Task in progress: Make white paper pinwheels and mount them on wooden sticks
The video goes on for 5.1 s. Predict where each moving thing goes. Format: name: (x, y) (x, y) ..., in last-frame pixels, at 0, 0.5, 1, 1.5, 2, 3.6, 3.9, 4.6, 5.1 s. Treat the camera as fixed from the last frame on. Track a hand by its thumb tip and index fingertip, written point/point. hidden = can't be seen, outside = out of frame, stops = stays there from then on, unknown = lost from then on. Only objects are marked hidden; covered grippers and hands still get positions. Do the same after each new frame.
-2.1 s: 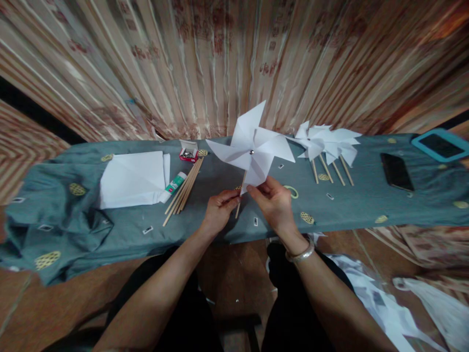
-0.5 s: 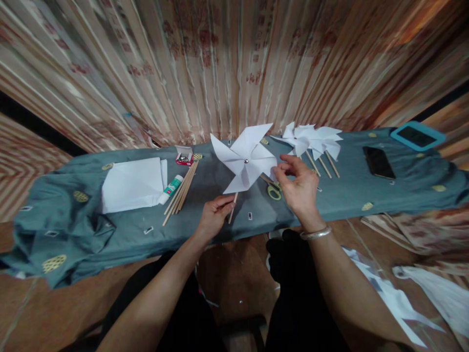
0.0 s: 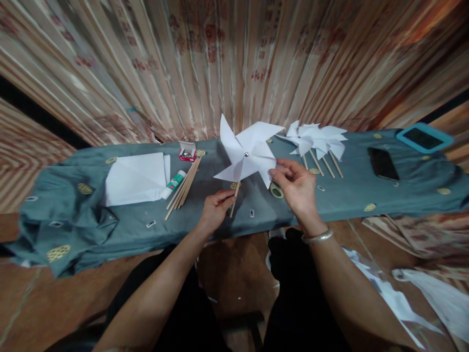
white paper pinwheel on a wooden stick: (246, 154) (244, 153) (245, 153) (245, 152) (230, 143) hidden (284, 141) stops
left hand: (238, 198)/(239, 193) (239, 196)/(239, 191) (239, 197)/(240, 192) (238, 197)/(241, 191) (239, 187)/(238, 182) (235, 185)/(234, 180) (235, 189)/(235, 185) (227, 188)/(231, 198) (233, 203)/(241, 198)
right hand: (269, 170)/(274, 163) (258, 176)/(262, 170) (247, 179)/(249, 175) (241, 180)/(244, 178) (235, 198)/(237, 201) unknown

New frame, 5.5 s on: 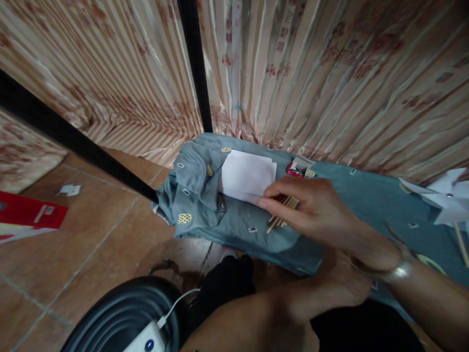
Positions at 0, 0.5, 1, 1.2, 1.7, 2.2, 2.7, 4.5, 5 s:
right hand: (258, 204)/(261, 212) (253, 193)/(254, 190) (261, 191)/(258, 193) (261, 190)/(258, 192) (252, 197)/(252, 187) (252, 194)/(253, 187) (249, 193)/(250, 193) (265, 210)/(264, 211) (265, 193)/(263, 195)

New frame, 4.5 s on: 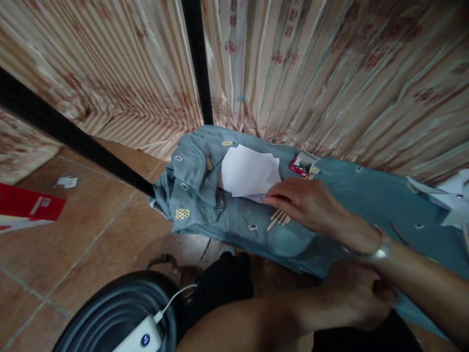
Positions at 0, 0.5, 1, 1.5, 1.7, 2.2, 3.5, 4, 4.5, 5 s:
square sheet of white paper: (250, 170) (250, 169) (251, 169) (386, 172) (385, 216) (377, 247) (346, 247) (343, 249) (341, 248) (348, 245)
right hand: (267, 207)/(266, 208) (266, 189)/(265, 191) (263, 180)/(267, 187) (421, 213)/(406, 204) (423, 260)/(403, 240) (423, 283)/(412, 264) (347, 227)/(341, 226) (346, 228)/(342, 225) (348, 227)/(342, 225) (342, 252)/(347, 228)

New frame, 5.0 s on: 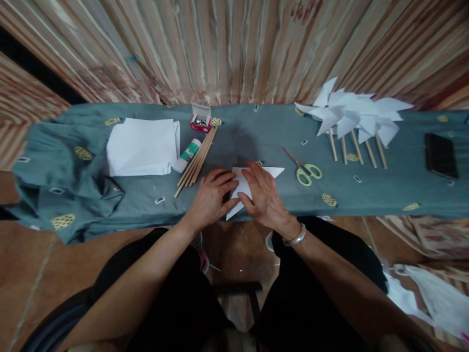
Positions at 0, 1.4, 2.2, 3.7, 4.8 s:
square sheet of white paper: (245, 185) (249, 185) (251, 184) (245, 186) (254, 204)
left hand: (239, 198)/(240, 184) (239, 201)/(239, 184) (244, 206)/(246, 206) (235, 208)/(229, 181) (251, 199)/(250, 182)
right hand: (240, 193)/(241, 171) (274, 182)/(265, 168) (267, 193)/(254, 186) (248, 187)/(254, 163) (262, 188)/(253, 177)

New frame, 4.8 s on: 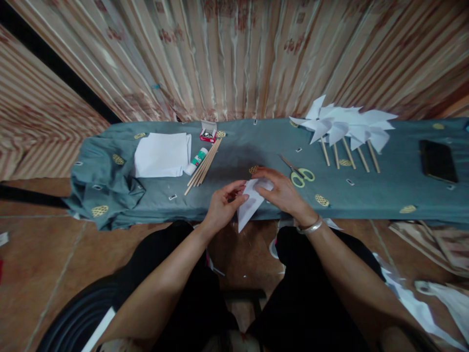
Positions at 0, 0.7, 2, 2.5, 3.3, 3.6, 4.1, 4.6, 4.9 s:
square sheet of white paper: (251, 200) (253, 184) (249, 190) (244, 182) (241, 180) stops
left hand: (247, 196)/(247, 182) (232, 187)/(241, 184) (235, 206)/(243, 204) (232, 193)/(232, 181) (248, 208)/(250, 188) stops
right hand: (258, 187)/(250, 178) (277, 183)/(272, 180) (261, 208)/(251, 204) (256, 182)/(256, 184) (255, 176)/(256, 180) (255, 176)/(256, 180) (255, 175)/(256, 180) (252, 183)/(255, 170) (252, 189)/(253, 177)

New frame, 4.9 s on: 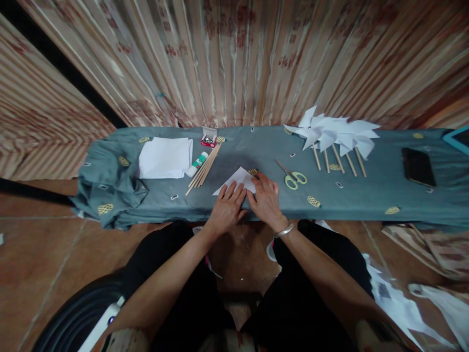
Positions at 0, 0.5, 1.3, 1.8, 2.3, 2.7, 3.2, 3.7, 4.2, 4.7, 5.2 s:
square sheet of white paper: (240, 181) (242, 184) (238, 184) (246, 173) (247, 169) (232, 154) (233, 155) (216, 138) (233, 145) (235, 146) (237, 148)
green-handled scissors: (290, 176) (290, 176) (290, 176) (290, 176) (289, 175) (283, 174) (255, 184) (265, 187) (261, 192) stops
left hand: (245, 210)/(246, 191) (219, 215)/(221, 196) (216, 207)/(207, 189) (238, 188)/(235, 190) (232, 170)/(229, 172) (216, 157)/(214, 159) (219, 155)/(217, 159) (206, 148)/(204, 150) (219, 155)/(216, 155) (222, 156)/(219, 155) (224, 157)/(222, 157)
right hand: (249, 191)/(251, 179) (273, 190)/(270, 179) (260, 190)/(257, 186) (275, 179)/(272, 177) (293, 180)/(295, 173) (285, 177)/(287, 174) (260, 187)/(258, 184) (264, 192)/(253, 187) (257, 202)/(248, 194) stops

